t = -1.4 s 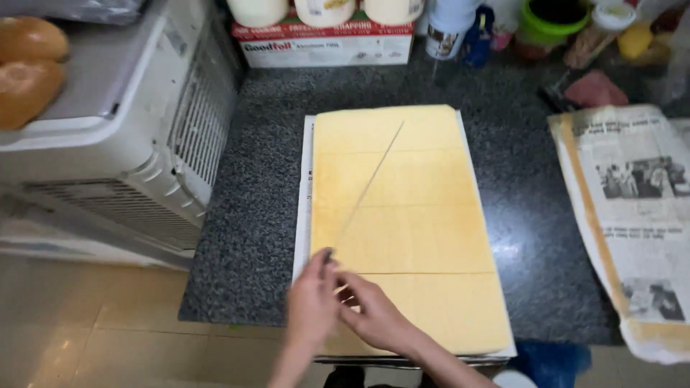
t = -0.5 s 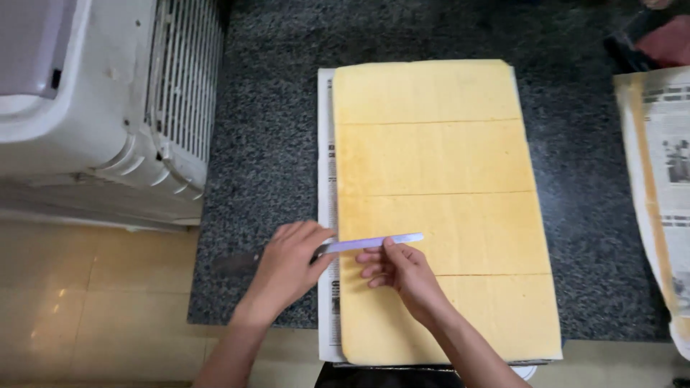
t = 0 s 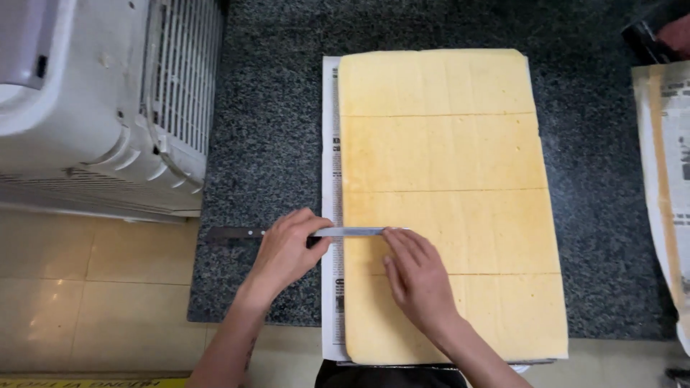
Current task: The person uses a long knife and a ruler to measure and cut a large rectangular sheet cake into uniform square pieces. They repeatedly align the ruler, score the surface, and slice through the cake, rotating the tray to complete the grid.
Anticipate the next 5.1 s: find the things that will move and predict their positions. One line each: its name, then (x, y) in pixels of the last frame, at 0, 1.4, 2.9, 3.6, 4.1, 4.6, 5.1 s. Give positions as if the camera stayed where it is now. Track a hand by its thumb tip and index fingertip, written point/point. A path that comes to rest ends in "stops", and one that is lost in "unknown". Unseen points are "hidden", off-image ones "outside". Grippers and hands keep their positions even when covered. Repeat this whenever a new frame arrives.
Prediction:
long knife with dark handle: (307, 233) (306, 227) (387, 233) (446, 232) (337, 235) (314, 222) (316, 221)
left hand: (329, 238)/(331, 225) (336, 230)/(337, 228) (427, 235)/(433, 237) (477, 238)/(481, 230) (359, 237)/(364, 225) (339, 227)/(342, 213) (337, 227)/(341, 216)
right hand: (387, 258)/(385, 232) (378, 264)/(385, 232) (470, 272)/(477, 237) (516, 273)/(528, 241) (403, 269)/(411, 239) (377, 260)/(386, 230) (376, 257)/(386, 228)

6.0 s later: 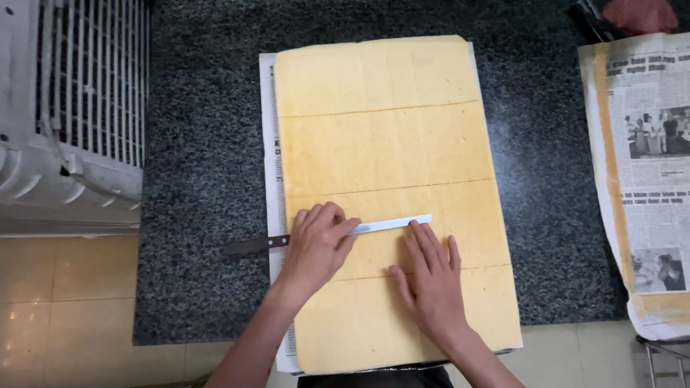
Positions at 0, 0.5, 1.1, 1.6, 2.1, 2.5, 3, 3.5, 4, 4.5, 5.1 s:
long knife with dark handle: (329, 233) (331, 229) (327, 234) (406, 226) (403, 224) (398, 239) (366, 321) (388, 341) (368, 300) (374, 290) (374, 288)
left hand: (357, 234)/(359, 225) (357, 230)/(362, 223) (375, 232)/(380, 231) (430, 228)/(436, 220) (429, 227)/(435, 218) (427, 242)/(433, 227) (386, 327)/(387, 310) outside (385, 368)/(374, 366) (388, 354)/(376, 355) (386, 352)/(377, 355)
right hand: (393, 269)/(403, 237) (393, 262)/(402, 234) (414, 269)/(417, 240) (472, 259)/(476, 236) (474, 256)/(474, 235) (483, 268)/(479, 247) (415, 300)/(400, 321) (406, 309)/(408, 351) (381, 299)/(380, 264) (378, 294)/(374, 258) (378, 293)/(373, 258)

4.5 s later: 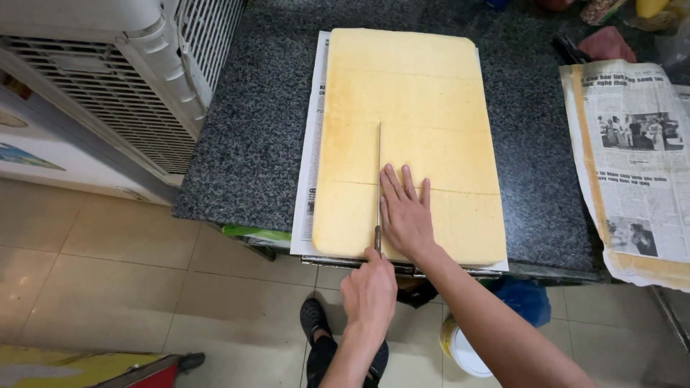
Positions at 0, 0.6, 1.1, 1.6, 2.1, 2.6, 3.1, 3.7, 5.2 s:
long knife with dark handle: (378, 199) (379, 199) (378, 200) (380, 197) (380, 203) (380, 195) (378, 211) (378, 226) (383, 281)
left hand: (383, 257)/(372, 261) (382, 257)/(372, 263) (380, 258)/(371, 265) (385, 255)/(377, 259) (381, 266)/(375, 270) (381, 254)/(377, 257) (376, 275)/(373, 271) (377, 293)/(368, 284) (371, 353)/(354, 363)
right hand: (382, 198)/(383, 170) (382, 199)/(382, 171) (382, 200)/(382, 172) (382, 200)/(381, 176) (382, 200)/(380, 176) (383, 200)/(382, 173) (381, 199)/(382, 173) (380, 197)/(381, 172) (455, 226)/(463, 202)

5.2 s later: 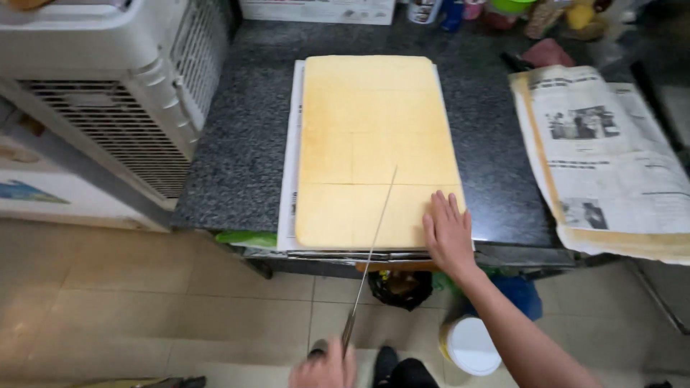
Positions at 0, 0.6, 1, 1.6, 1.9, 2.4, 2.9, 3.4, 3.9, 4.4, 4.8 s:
long knife with dark handle: (367, 269) (391, 195) (370, 197) (355, 188) (394, 199) (410, 199) stops
left hand: (360, 336)/(345, 346) (404, 250)/(395, 260) (386, 260)/(379, 265) (361, 235)/(355, 244) (402, 245)/(392, 251) (421, 250)/(412, 254) stops
right hand: (426, 216)/(433, 195) (436, 211)/(438, 186) (422, 201)/(426, 178) (408, 179)/(408, 161) (411, 184)/(411, 162) (411, 194)/(409, 172) stops

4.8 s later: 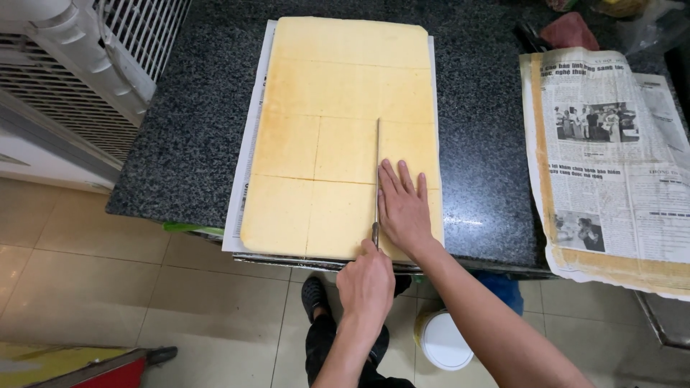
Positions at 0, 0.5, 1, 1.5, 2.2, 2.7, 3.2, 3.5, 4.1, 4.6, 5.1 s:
long knife with dark handle: (377, 195) (377, 197) (379, 196) (377, 206) (375, 216) (375, 242) (373, 250) (371, 297) (404, 291) (438, 285) (546, 183)
left hand: (379, 252)/(371, 257) (378, 252)/(371, 257) (382, 256)/(375, 259) (381, 267)/(374, 268) (377, 277)/(370, 276) (378, 296)/(373, 301) (379, 313)/(368, 312) (378, 366)/(364, 360) unknown
right hand: (379, 192)/(380, 166) (379, 193)/(380, 166) (380, 192)/(379, 170) (380, 192)/(378, 170) (379, 192)/(379, 168) (378, 191)/(379, 167) (377, 190)/(378, 167) (376, 190)/(377, 167) (384, 187)/(388, 162) (404, 354)/(394, 353) (536, 226)/(548, 223)

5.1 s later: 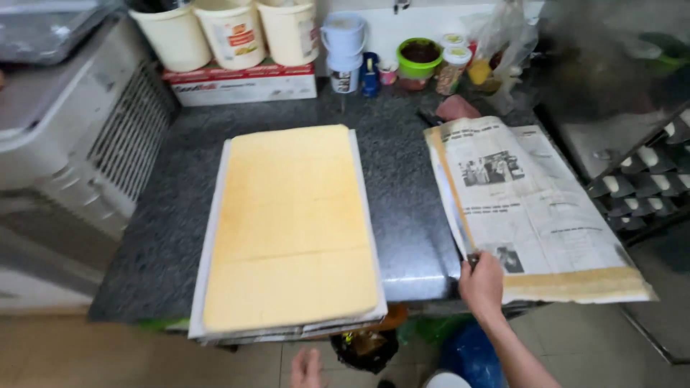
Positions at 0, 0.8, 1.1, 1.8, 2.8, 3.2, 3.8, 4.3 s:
long knife with dark handle: (464, 223) (485, 234) stops
yellow sheet cake on paper-lined tray: (291, 221) (270, 256) (259, 275) (307, 229) (300, 222) (300, 224) (293, 196) (291, 197)
right hand: (466, 261)/(475, 256) (375, 247)/(368, 245) (360, 303)/(347, 291) (306, 314)/(299, 301) (435, 191)/(434, 200) (418, 218)/(423, 227) (381, 255)/(394, 266) (417, 270)/(427, 267)

